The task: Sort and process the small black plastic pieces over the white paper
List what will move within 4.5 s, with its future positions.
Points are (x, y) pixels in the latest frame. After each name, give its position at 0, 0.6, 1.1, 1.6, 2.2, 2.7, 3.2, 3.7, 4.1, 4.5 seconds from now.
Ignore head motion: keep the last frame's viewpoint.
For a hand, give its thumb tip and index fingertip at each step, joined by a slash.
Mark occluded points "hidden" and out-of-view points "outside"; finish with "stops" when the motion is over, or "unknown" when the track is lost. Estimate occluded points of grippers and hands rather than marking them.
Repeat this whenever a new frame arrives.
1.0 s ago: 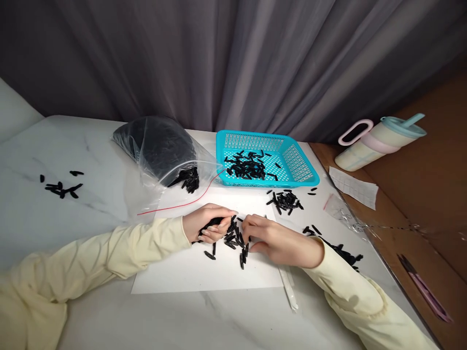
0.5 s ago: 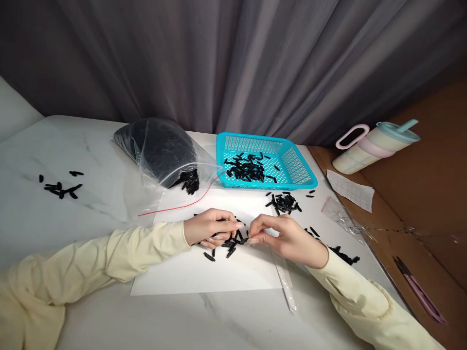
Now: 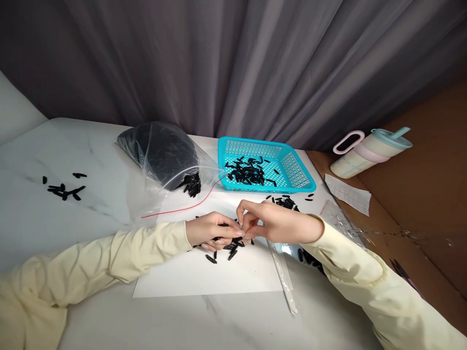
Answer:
handful of black plastic pieces: (217, 238) (218, 229) stops
left hand: (247, 231)/(240, 238) (243, 225)/(241, 231) (246, 229)/(247, 236) (247, 228)/(235, 239) (245, 229)/(232, 244) stops
right hand: (248, 234)/(244, 225) (238, 238)/(252, 243) (242, 238)/(248, 249) (243, 247)/(248, 260) (247, 243)/(240, 247) (247, 243)/(239, 244) (247, 242)/(238, 240) stops

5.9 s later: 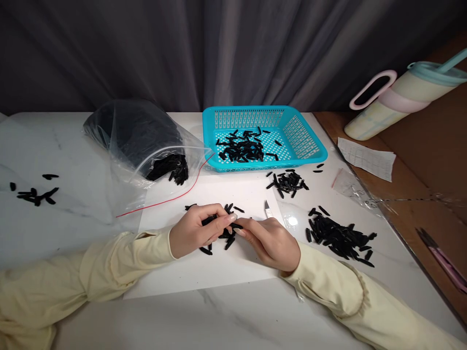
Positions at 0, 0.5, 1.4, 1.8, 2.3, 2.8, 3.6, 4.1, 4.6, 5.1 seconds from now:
small black plastic piece: (236, 225) (236, 223) (271, 169) hidden hidden hidden hidden hidden hidden hidden
small black plastic piece: hidden hidden hidden hidden (214, 228) (237, 215) (238, 226) (237, 212) (237, 218) (236, 219)
handful of black plastic pieces: (209, 220) (209, 219) (209, 219) (212, 222) (212, 230) (210, 219) (212, 224) (209, 222) stops
left hand: (234, 215)/(224, 231) (235, 215)/(226, 227) (234, 214)/(231, 208) (231, 226)/(232, 199) (230, 234)/(237, 207) (235, 217)/(228, 219) (234, 218)/(229, 238) (233, 211)/(222, 232) stops
right hand: (241, 231)/(232, 224) (243, 228)/(233, 222) (272, 177)/(269, 171) (221, 216)/(217, 218) (220, 224)/(214, 232) (242, 220)/(244, 222) (245, 227)/(241, 224) (246, 210)/(242, 225) (244, 218)/(241, 237) (243, 220)/(241, 235)

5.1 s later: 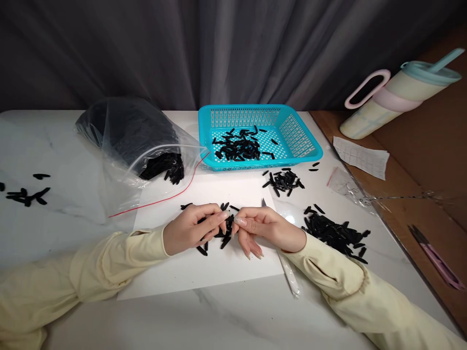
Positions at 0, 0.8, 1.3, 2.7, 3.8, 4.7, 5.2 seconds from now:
small black plastic piece: (231, 218) (230, 219) (232, 219) (230, 222) (229, 224) (225, 141) hidden
handful of black plastic pieces: (203, 220) (202, 219) (202, 220) (206, 234) (203, 237) (207, 161) (232, 216)
left hand: (227, 213)/(221, 231) (227, 211)/(224, 227) (228, 213)/(223, 226) (227, 213)/(220, 234) (224, 218)/(222, 230) (222, 140)/(229, 145) (248, 223)/(252, 187)
right hand: (238, 218)/(236, 234) (236, 222)/(235, 231) (237, 223)/(236, 230) (237, 227)/(234, 233) (235, 229)/(234, 239) (292, 187)/(302, 214) (248, 219)/(257, 218)

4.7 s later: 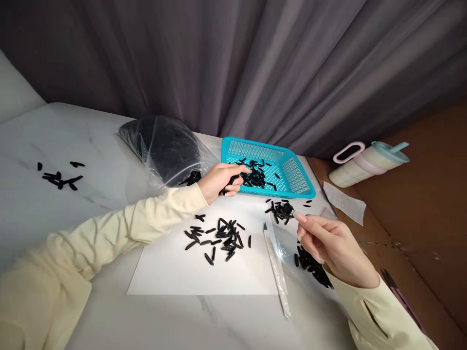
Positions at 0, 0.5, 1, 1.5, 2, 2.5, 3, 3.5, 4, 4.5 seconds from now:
small black plastic piece: hidden hidden (239, 244) (238, 246) (241, 239) stops
handful of black plastic pieces: (231, 182) (242, 231) hidden hidden hidden hidden hidden hidden hidden hidden
left hand: (246, 169)/(251, 174) (257, 239)/(260, 210) (242, 255)/(257, 232) (250, 260)/(257, 240) (246, 239)/(236, 237) (244, 235)/(230, 239) (244, 233)/(232, 238) (242, 234)/(232, 236) (240, 238)/(232, 239) (237, 240)/(233, 237)
right hand: (296, 215)/(301, 238) (261, 234)/(267, 235) (255, 262)/(240, 261) (258, 259)/(250, 270) (247, 239)/(262, 238) (246, 238)/(261, 238) (245, 237)/(258, 238) (247, 236)/(259, 237) (248, 232)/(258, 235) (246, 236)/(259, 237)

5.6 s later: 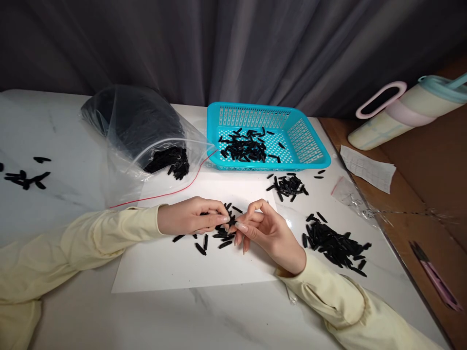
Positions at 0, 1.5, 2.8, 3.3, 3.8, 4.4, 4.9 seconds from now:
small black plastic piece: (233, 222) (235, 218) (236, 231) (238, 230) (259, 203) hidden hidden
left hand: (232, 218)/(225, 229) (233, 215)/(225, 229) (238, 224)/(228, 235) (236, 224)/(225, 236) (237, 216)/(234, 225) (235, 252)/(242, 199) (235, 241)/(230, 231)
right hand: (239, 224)/(252, 220) (239, 219)/(237, 229) (231, 233)/(241, 233) (234, 235)/(243, 236) (257, 202)/(260, 204) (218, 234)/(239, 254) (242, 216)/(247, 244)

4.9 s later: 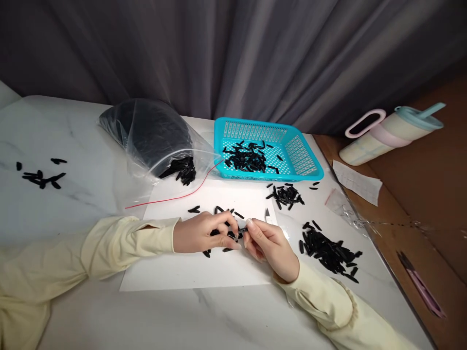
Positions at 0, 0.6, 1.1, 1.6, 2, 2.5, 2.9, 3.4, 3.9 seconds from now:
white-wrapped craft knife: (268, 216) (268, 216) (268, 216) (268, 216) (268, 216) (268, 216) (268, 216) (278, 239) (323, 212)
left hand: (239, 244)/(234, 234) (236, 229)/(229, 243) (235, 227)/(227, 242) (236, 228)/(226, 246) (236, 229)/(225, 247) (236, 226)/(223, 251) (236, 225)/(219, 251) (235, 228)/(221, 253) (236, 227)/(227, 249)
right hand: (247, 220)/(250, 247) (247, 224)/(245, 248) (246, 225)/(246, 246) (245, 225)/(247, 251) (245, 225)/(250, 255) (243, 227)/(249, 256) (261, 220)/(267, 229) (290, 228)/(276, 220) (284, 218)/(286, 234)

